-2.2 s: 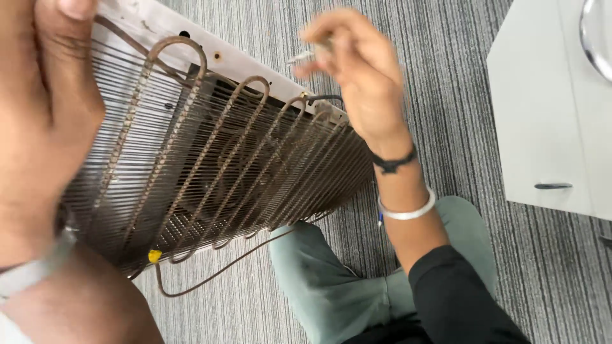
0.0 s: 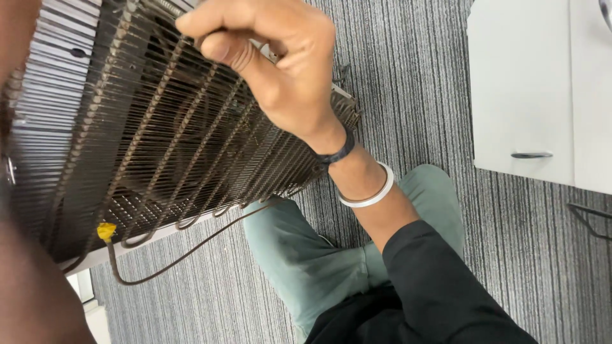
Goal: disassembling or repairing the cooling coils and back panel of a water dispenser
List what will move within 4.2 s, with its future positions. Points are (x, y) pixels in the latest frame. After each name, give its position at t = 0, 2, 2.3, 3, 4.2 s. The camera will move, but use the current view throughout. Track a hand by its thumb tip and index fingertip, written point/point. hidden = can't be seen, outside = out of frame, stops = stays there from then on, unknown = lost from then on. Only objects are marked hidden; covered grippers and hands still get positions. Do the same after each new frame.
right hand: (204, 45)/(195, 26) (211, 22)/(211, 1) (218, 13)/outside outside outside

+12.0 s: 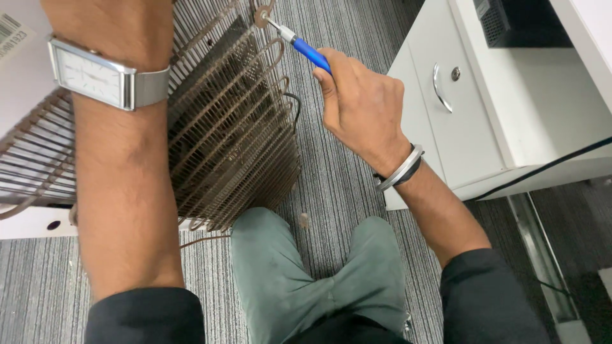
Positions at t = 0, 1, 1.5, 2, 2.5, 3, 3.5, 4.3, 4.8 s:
blue-handled screwdriver: (306, 51) (324, 38) (340, 42) (311, 29) (305, 27) (338, 56) (361, 155) (346, 241) (329, 225)
screw with rusty washer: (262, 17) (291, 19) (290, 17) hidden hidden hidden (283, 26) stops
left hand: outside/(132, 8) outside outside outside outside/(188, 10) outside unknown
right hand: (319, 68)/(322, 52) (330, 35)/(323, 51) (322, 37)/(331, 42) (312, 37)/(317, 15) (303, 33)/(309, 18) (340, 50)/(328, 66) (374, 154)/(343, 149) (366, 247)/(349, 259) (348, 237)/(333, 260)

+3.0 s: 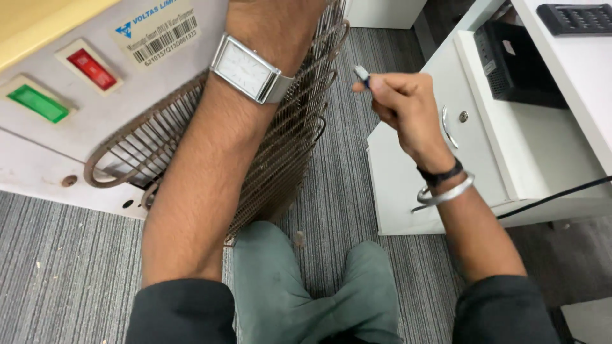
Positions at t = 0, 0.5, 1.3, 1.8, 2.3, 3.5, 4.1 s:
blue-handled screwdriver: (368, 83) (381, 173) (360, 252) (342, 236) (337, 250) (357, 279) (340, 265)
right hand: (372, 79)/(356, 91) (394, 173)/(363, 166) (374, 259)/(356, 270) (359, 249)/(344, 270) (359, 260)/(335, 277) (366, 281)/(338, 261) (347, 264)/(324, 252)

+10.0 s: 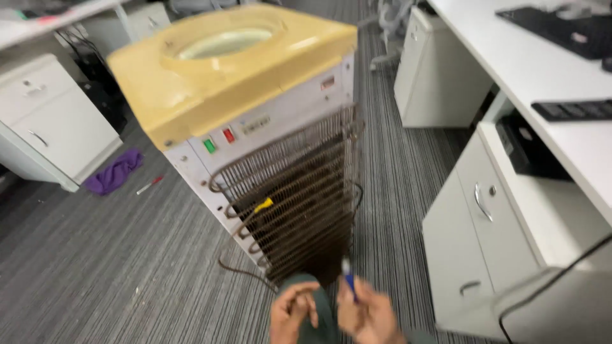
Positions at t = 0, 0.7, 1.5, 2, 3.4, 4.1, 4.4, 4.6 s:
blue-handled screwdriver: (349, 280) (398, 175) (370, 201) (228, 326) (395, 134) (391, 138) stops
left hand: (307, 292)/(316, 287) (294, 287)/(299, 293) (212, 116)/(189, 106) (189, 109)/(176, 101) (182, 106)/(171, 102) (181, 107)/(172, 101) (180, 108)/(170, 100) (176, 108)/(168, 97)
right hand: (367, 259)/(361, 274) (410, 178)/(400, 199) (385, 196)/(375, 226) (252, 333)/(273, 314) (402, 136)/(392, 133) (398, 141)/(387, 138) stops

